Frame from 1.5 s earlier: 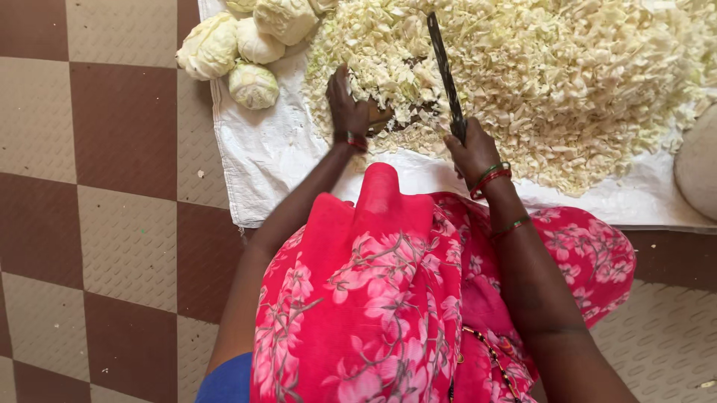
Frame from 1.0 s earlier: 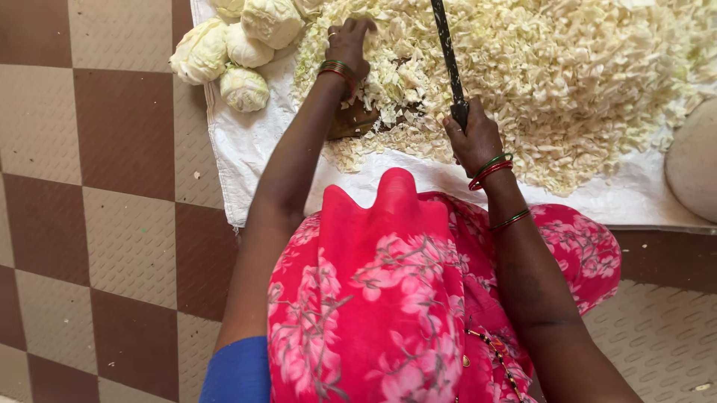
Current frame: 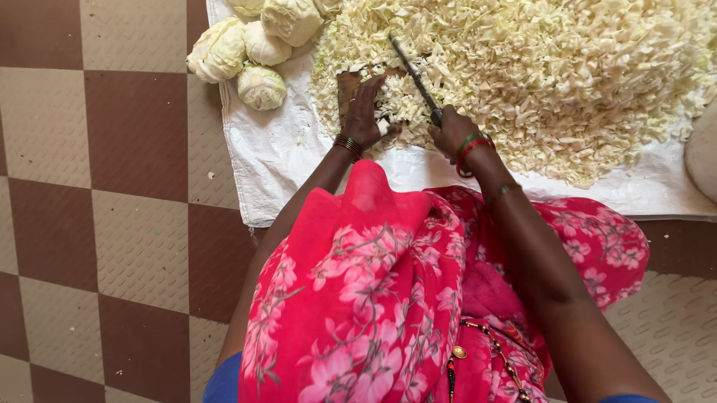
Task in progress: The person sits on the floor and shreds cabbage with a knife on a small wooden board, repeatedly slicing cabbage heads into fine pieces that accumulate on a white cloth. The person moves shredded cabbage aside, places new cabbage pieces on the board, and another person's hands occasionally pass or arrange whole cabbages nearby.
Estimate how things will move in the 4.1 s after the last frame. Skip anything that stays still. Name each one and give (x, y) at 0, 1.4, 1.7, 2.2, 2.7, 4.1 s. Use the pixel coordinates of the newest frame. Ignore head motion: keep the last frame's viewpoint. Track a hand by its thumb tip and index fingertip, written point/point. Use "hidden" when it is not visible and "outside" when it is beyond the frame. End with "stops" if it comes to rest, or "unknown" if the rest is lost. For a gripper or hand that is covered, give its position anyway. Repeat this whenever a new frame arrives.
long knife with black handle: (417, 81) (410, 83) (411, 102) (406, 93) (420, 86) (464, 47)
left hand: (408, 130)/(384, 71) (383, 110)/(374, 86) (372, 114)/(360, 95) (396, 96)/(383, 77) (392, 94)/(379, 78) (406, 24)/(397, 2)
right hand: (431, 133)/(443, 129) (435, 126)/(447, 114) (434, 139)/(448, 122) (433, 136)/(443, 126) (440, 129)/(442, 123) (468, 106)/(485, 99)

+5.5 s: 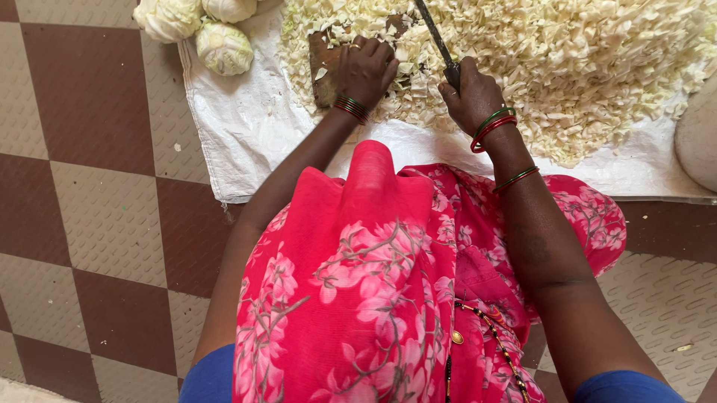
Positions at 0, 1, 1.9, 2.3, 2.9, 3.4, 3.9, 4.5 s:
long knife with black handle: (438, 41) (417, 57) (412, 36) (410, 41) (418, 33) outside (641, 5) outside
left hand: (398, 61)/(389, 56) (404, 58)/(395, 52) (407, 54)/(397, 48) (405, 52)/(398, 47) (374, 107)/(332, 34) (463, 69)/outside (590, 28)/outside outside
right hand: (442, 87)/(460, 80) (431, 110)/(448, 99) (428, 96)/(443, 86) (426, 95)/(443, 86) (427, 90)/(437, 82) (546, 13)/(564, 6) outside (460, 43)/(474, 42)

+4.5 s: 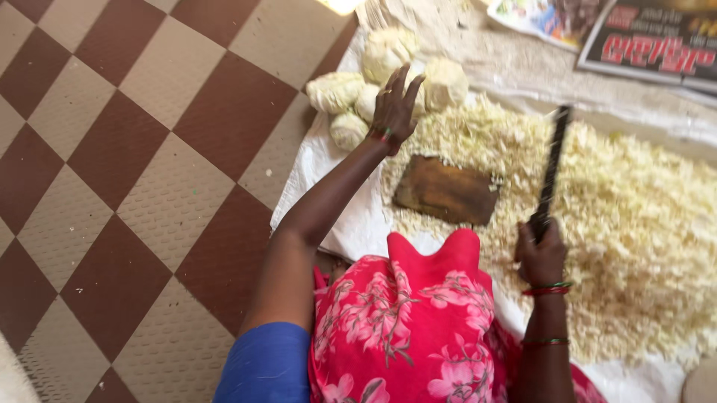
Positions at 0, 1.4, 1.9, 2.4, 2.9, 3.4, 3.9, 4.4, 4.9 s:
long knife with black handle: (550, 176) (519, 174) (520, 172) (521, 181) (502, 169) (490, 167) (479, 166) (479, 180) (476, 186)
pale trimmed cabbage: (411, 87) (447, 179) (465, 172) (468, 180) (486, 189) (486, 189) (481, 184) (481, 186) (477, 195)
left hand: (416, 117)/(428, 68) (449, 161)/(440, 143) (471, 195)/(454, 140) (471, 210)/(457, 145) (482, 217)/(482, 155) (480, 216)/(478, 157) (474, 200)/(476, 149) (474, 203)/(474, 155) (473, 220)/(467, 162)
right hand: (520, 224)/(531, 229) (505, 221)/(517, 227) (503, 220)/(518, 226) (506, 235)/(519, 235) (485, 226)/(508, 226) (480, 216)/(503, 213) (456, 210)/(483, 197) (461, 218)/(487, 192) (464, 236)/(480, 227)

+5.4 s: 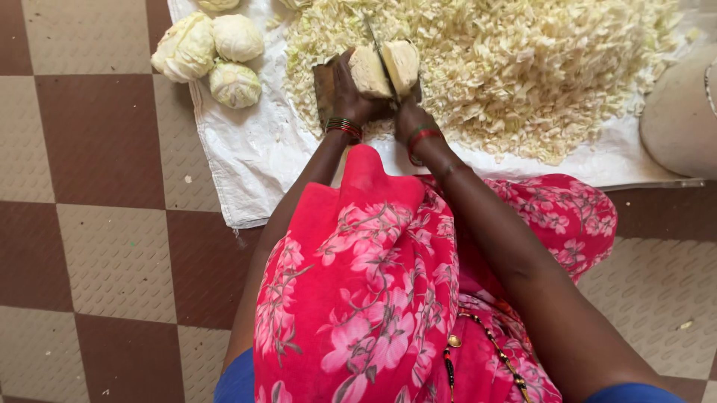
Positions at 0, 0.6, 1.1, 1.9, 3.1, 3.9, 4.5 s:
long knife with black handle: (383, 63) (381, 94) (462, 51) (444, 64) (388, 91) (383, 98) (374, 92)
pale trimmed cabbage: (400, 67) (429, 60) stops
small pale cabbage half: (369, 73) (258, 96) (274, 126) stops
left hand: (397, 94)/(351, 44) (268, 131)/(234, 85) (299, 112)/(295, 73) (388, 90)/(380, 74) (373, 106)/(368, 92) (377, 100)/(367, 93) (373, 96)/(362, 86)
right hand: (403, 117)/(411, 103) (411, 147)/(424, 134) (448, 101)/(465, 99) (436, 106)/(455, 101) (406, 143)/(421, 134) (403, 148)/(416, 137) (397, 136)/(411, 125)

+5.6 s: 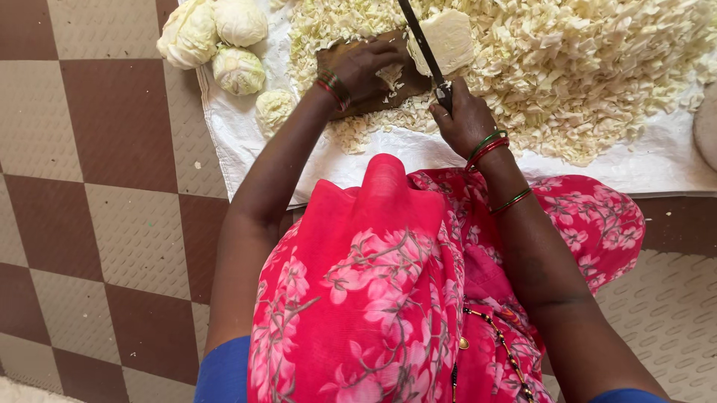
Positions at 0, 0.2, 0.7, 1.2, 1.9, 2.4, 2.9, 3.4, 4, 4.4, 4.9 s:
long knife with black handle: (425, 50) (411, 55) (397, 66) (403, 67) (399, 82) (396, 62) (407, 77) (399, 61) (408, 94) (401, 85) (398, 85)
left hand: (386, 91)/(403, 60) (395, 83)/(388, 57) (391, 84)/(387, 69) (393, 81)/(388, 74) (393, 80)/(387, 73) (393, 80)/(381, 66) (364, 88)/(354, 66) (354, 37)/(348, 17) (384, 101)/(369, 78) (398, 96)/(379, 83) (392, 92)/(378, 79)
right hand: (432, 107)/(451, 95) (426, 114)/(444, 102) (419, 127)/(436, 116) (424, 130)/(441, 119) (428, 141)/(437, 122) (422, 120)/(435, 107) (422, 121)/(436, 102) (420, 123)/(436, 111) (422, 134)/(435, 122) (425, 133)/(438, 122) (425, 135)/(436, 114)

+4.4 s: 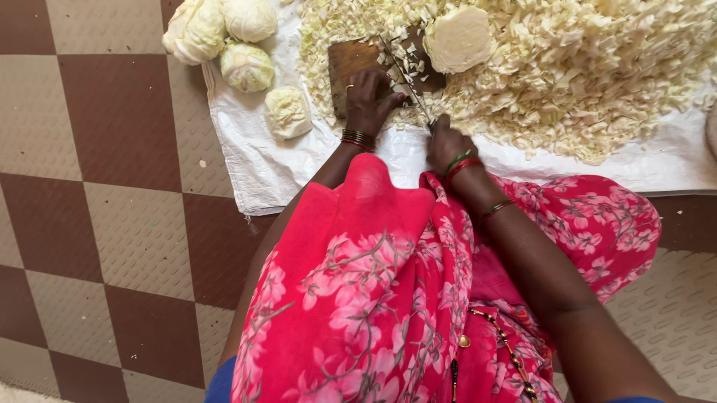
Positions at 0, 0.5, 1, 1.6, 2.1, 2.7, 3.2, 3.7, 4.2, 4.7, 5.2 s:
long knife with black handle: (408, 83) (404, 83) (401, 72) (468, 30) (514, 28) (505, 29) (479, 41) (423, 56) (419, 51) (416, 53) (418, 57)
pale trimmed cabbage: (459, 39) (459, 39) (459, 39) (459, 39) (459, 39) (457, 62) (385, 68) (402, 70) (405, 69) (402, 68) (399, 69)
left hand: (406, 94)/(387, 81) (400, 89)/(386, 76) (397, 87)/(384, 75) (411, 111)/(408, 106) unknown
right hand: (431, 132)/(445, 120) (431, 133)/(442, 112) (426, 131)/(438, 116) (463, 90)/(482, 81) (490, 73)/(512, 70) (487, 73)/(506, 69) (467, 86)/(487, 82) (432, 121)/(450, 109) (416, 108)/(438, 88) (416, 114)/(435, 95) (418, 121)/(436, 105)

